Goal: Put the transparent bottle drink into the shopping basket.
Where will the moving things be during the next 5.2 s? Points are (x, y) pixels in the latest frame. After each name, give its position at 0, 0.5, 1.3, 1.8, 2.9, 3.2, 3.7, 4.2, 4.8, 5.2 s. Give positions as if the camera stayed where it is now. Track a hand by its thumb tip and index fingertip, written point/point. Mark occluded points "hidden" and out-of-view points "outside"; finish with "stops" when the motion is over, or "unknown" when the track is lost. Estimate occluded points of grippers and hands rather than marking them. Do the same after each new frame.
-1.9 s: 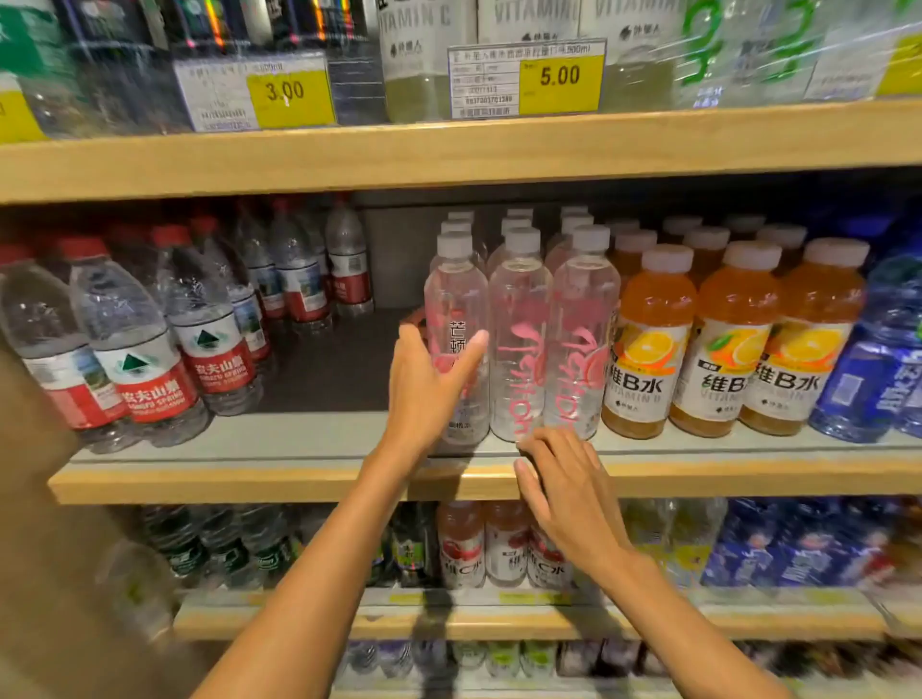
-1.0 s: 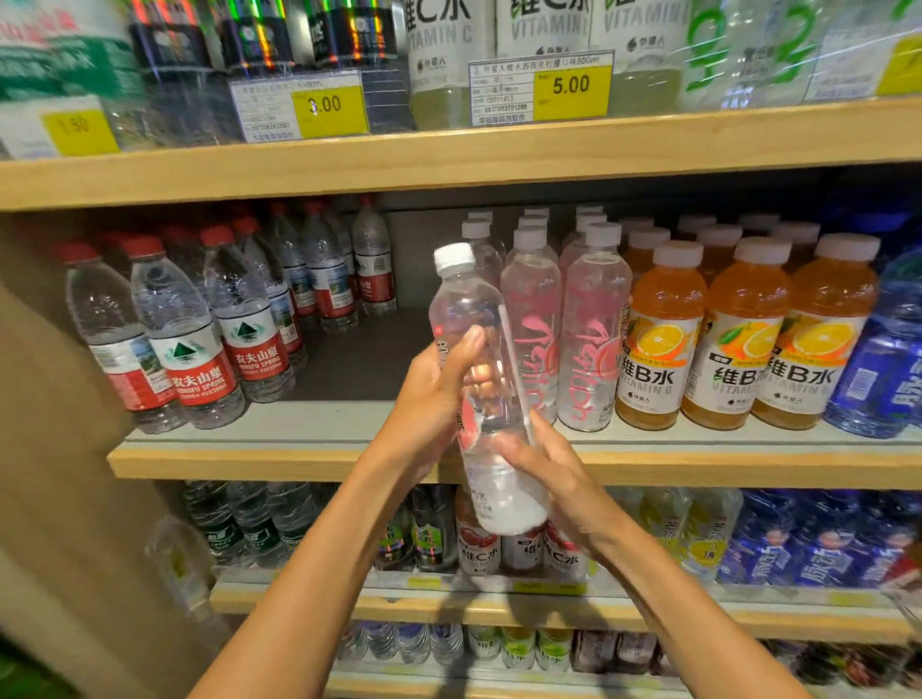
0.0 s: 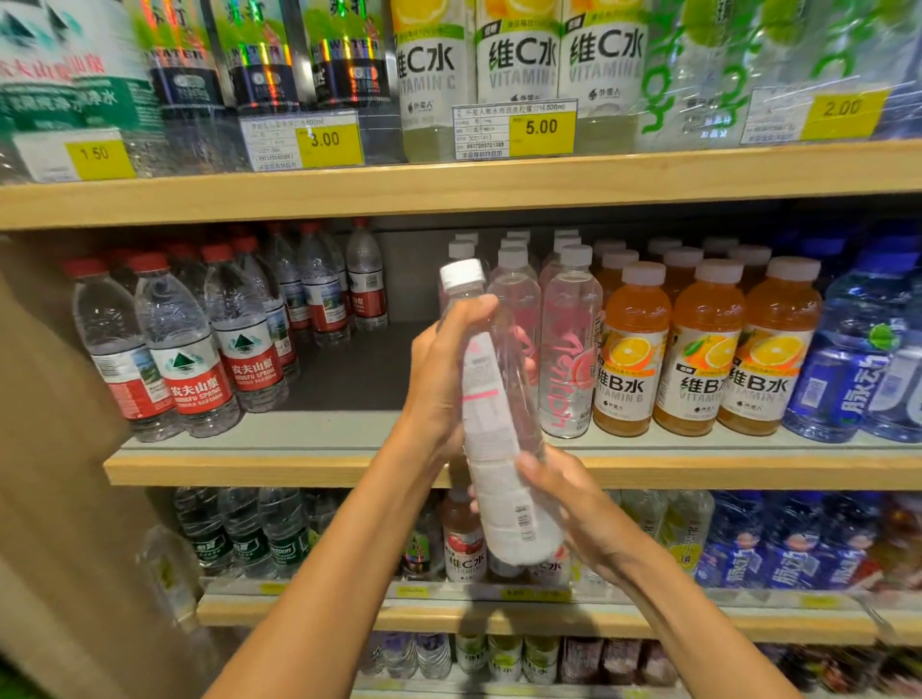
clear peach water bottle with pink label: (498, 415) (504, 416) (514, 388) (520, 415) (474, 411) (454, 383) (383, 360) (378, 347) (383, 331) (383, 317)
left hand: (512, 305)/(510, 322) (495, 288)/(540, 304) (519, 277)/(514, 276) (523, 300)/(546, 303) (477, 277)/(517, 286) (438, 266)/(476, 293) (423, 348)/(387, 318) (421, 347)/(384, 344) (400, 393)/(371, 377) (401, 381)/(375, 355)
right hand: (511, 458)/(471, 440) (484, 488)/(459, 471) (512, 463)/(499, 419) (495, 502)/(474, 468) (458, 521)/(424, 477) (422, 481)/(431, 452) (395, 431)/(411, 396) (438, 451)/(442, 443) (448, 447)/(449, 443) (449, 445)/(450, 442)

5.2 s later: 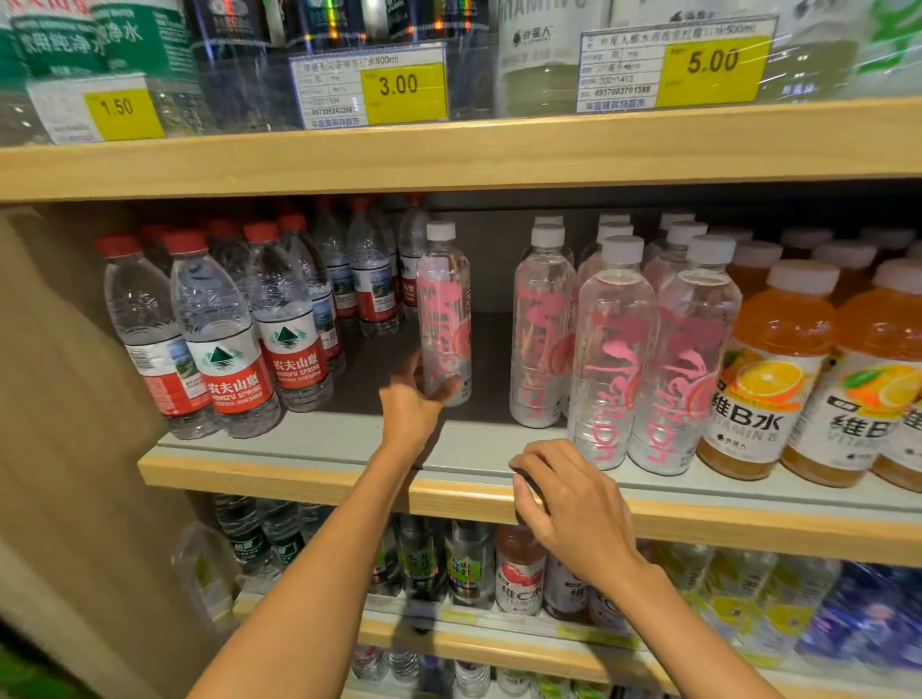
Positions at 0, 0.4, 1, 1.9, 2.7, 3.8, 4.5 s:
clear peach water bottle with pink label: (542, 329) (542, 329) (518, 333) (711, 590) (664, 519) (600, 437) (561, 449)
left hand: (458, 386)/(428, 354) (537, 320)/(531, 327) (517, 325)/(517, 332) (573, 300)/(598, 302) (597, 277)/(594, 285) (610, 279)/(599, 286) (559, 277)/(586, 298)
right hand: (520, 475)/(519, 469) (519, 475)/(518, 467) (520, 478)/(519, 476) (567, 537)/(527, 493) (612, 506)/(531, 472) (516, 506)/(575, 438) (504, 562)/(501, 497)

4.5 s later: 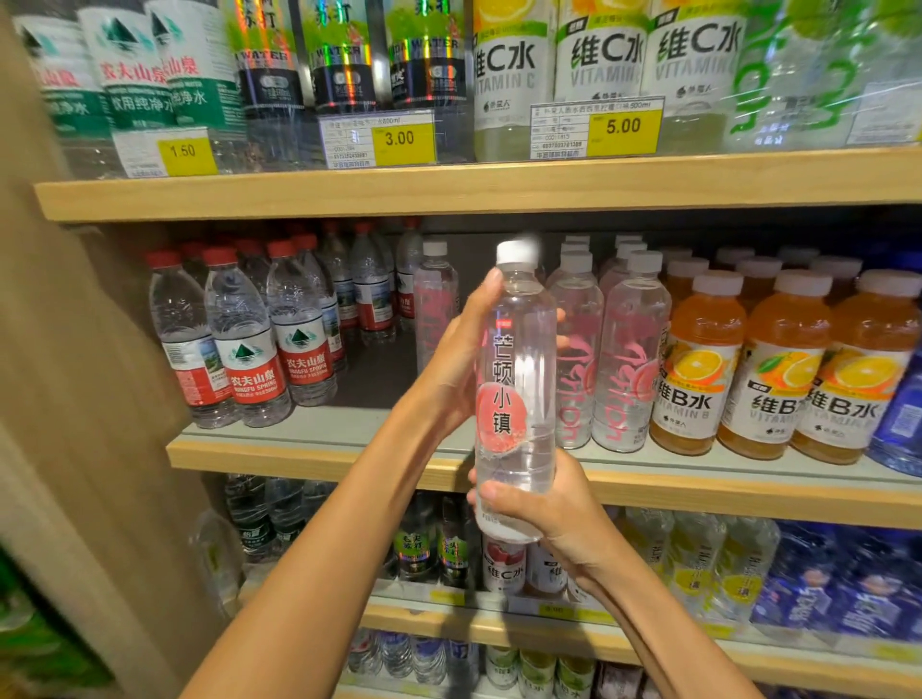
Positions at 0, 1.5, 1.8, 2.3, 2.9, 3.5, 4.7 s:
clear peach water bottle with pink label: (514, 392) (420, 345) (427, 335) stops
clear peach water bottle with pink label: (517, 295) (517, 295) (517, 295) (517, 295) (517, 295) (493, 319) (617, 402)
left hand: (518, 277)/(545, 297) (438, 408)/(410, 361) (443, 393)/(409, 348) (443, 390)/(410, 348) (527, 321)/(491, 305) (519, 332)/(492, 327) (573, 296)/(553, 297)
right hand: (479, 494)/(480, 456) (500, 460)/(499, 453) (502, 459)/(500, 454) (503, 458)/(499, 449) (523, 459)/(519, 453) (522, 461)/(520, 455) (508, 468)/(530, 413)

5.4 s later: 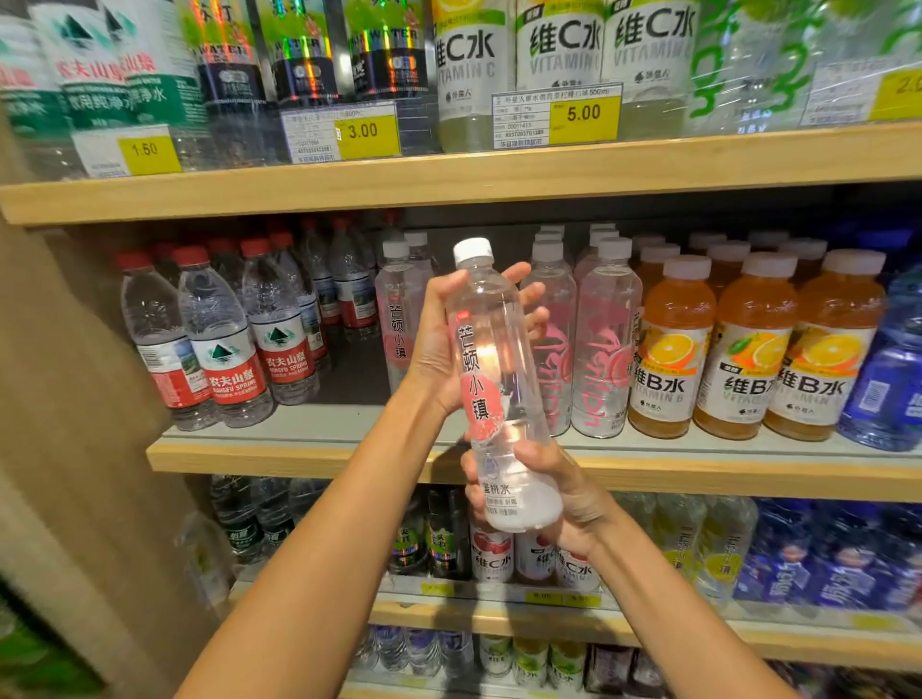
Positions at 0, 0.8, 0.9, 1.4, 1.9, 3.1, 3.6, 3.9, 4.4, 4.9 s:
clear peach water bottle with pink label: (500, 386) (511, 370) (507, 371) (514, 375) (518, 363) (423, 366) (383, 353) (380, 354) (385, 343) (388, 343)
left hand: (487, 270)/(535, 275) (534, 279)/(516, 286) (530, 276)/(523, 280) (516, 259)/(536, 257) (539, 259)/(528, 256) (460, 354)/(425, 326) (412, 345)/(380, 335) (411, 414)/(373, 370) (401, 412)/(382, 377) (400, 408)/(376, 381)
right hand: (502, 450)/(462, 440) (477, 447)/(518, 399) (498, 441)/(509, 401) (506, 464)/(481, 435) (477, 451)/(513, 408) (407, 442)/(430, 407) (462, 446)/(465, 439) (464, 447)/(466, 440) (466, 446)/(465, 439) (489, 452)/(485, 445)

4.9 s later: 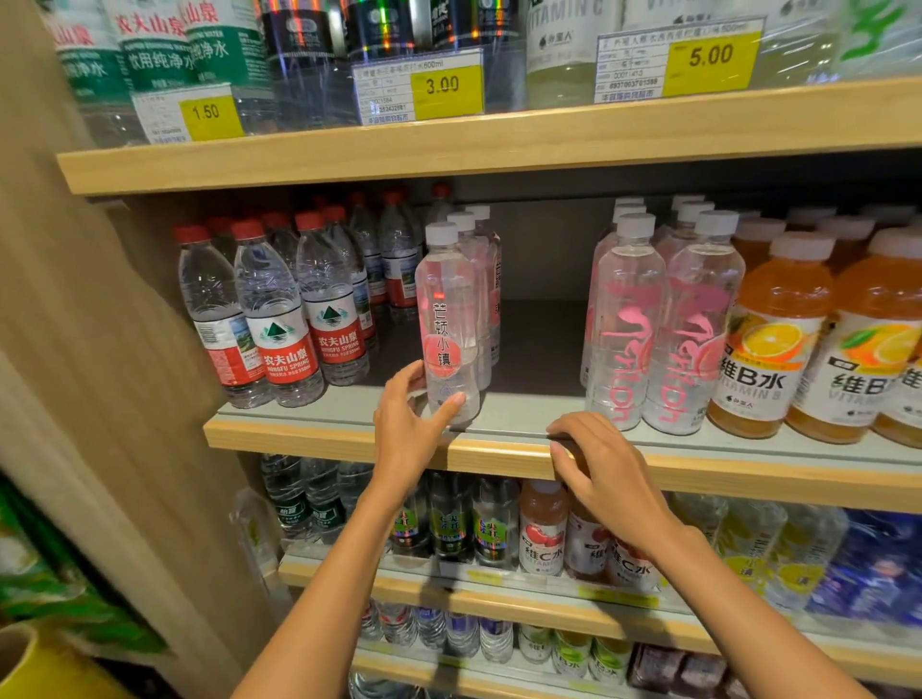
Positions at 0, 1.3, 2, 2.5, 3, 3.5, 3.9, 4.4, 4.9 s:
clear peach water bottle with pink label: (624, 324) (615, 368) (628, 398) (639, 404) (649, 419) (634, 419) (637, 415) (658, 439) (623, 379)
left hand: (458, 394)/(431, 365) (638, 269)/(622, 281) (623, 270)/(617, 282) (670, 299)/(667, 307) (678, 278)/(705, 279) (660, 306)/(639, 311) (661, 300)/(657, 305) (697, 306)/(699, 304) (666, 386)/(624, 341)
right hand: (553, 445)/(549, 437) (655, 415)/(638, 408) (597, 471)/(603, 437) (637, 456)/(612, 416) (665, 517)/(570, 479) (584, 511)/(609, 457) (635, 504)/(609, 448) (629, 552)/(588, 494) (576, 467)/(583, 422)

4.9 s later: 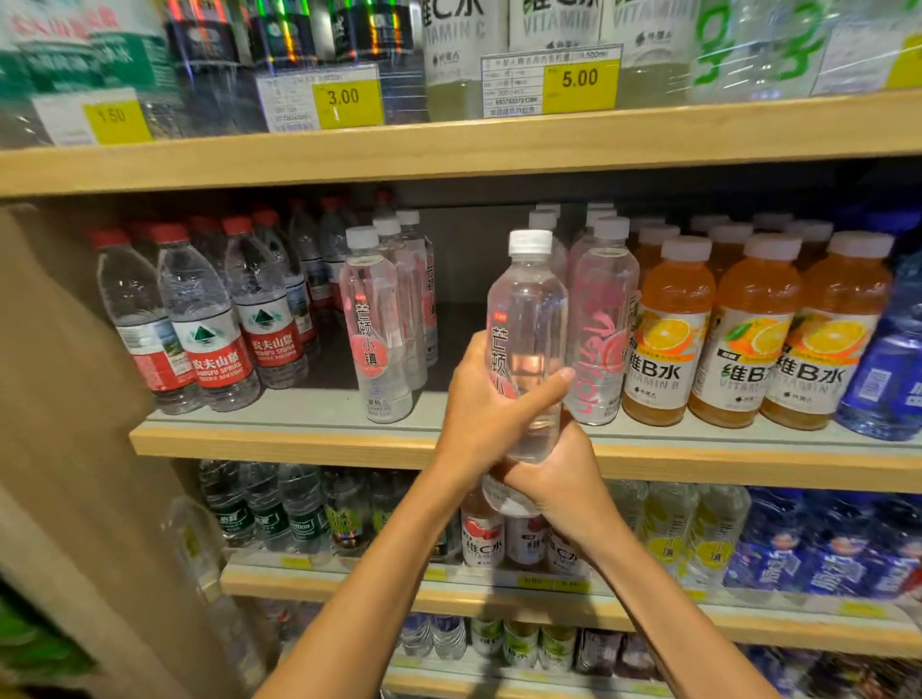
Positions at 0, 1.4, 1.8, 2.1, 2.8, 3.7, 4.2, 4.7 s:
clear peach water bottle with pink label: (524, 372) (457, 293) stops
clear peach water bottle with pink label: (549, 252) (549, 252) (549, 252) (536, 285) (518, 316) (539, 419) hidden (577, 413)
left hand: (564, 378)/(530, 337) (465, 363)/(451, 357) (492, 343)/(470, 332) (562, 303)/(516, 276) (544, 319)/(511, 322) (546, 298)/(542, 305) (563, 273)/(581, 273) (525, 279)/(536, 290)
right hand: (484, 456)/(491, 414) (523, 441)/(518, 431) (533, 446)/(527, 433) (537, 442)/(534, 428) (544, 431)/(542, 411) (502, 472)/(527, 432) (543, 457)/(471, 441) (513, 448)/(534, 414)

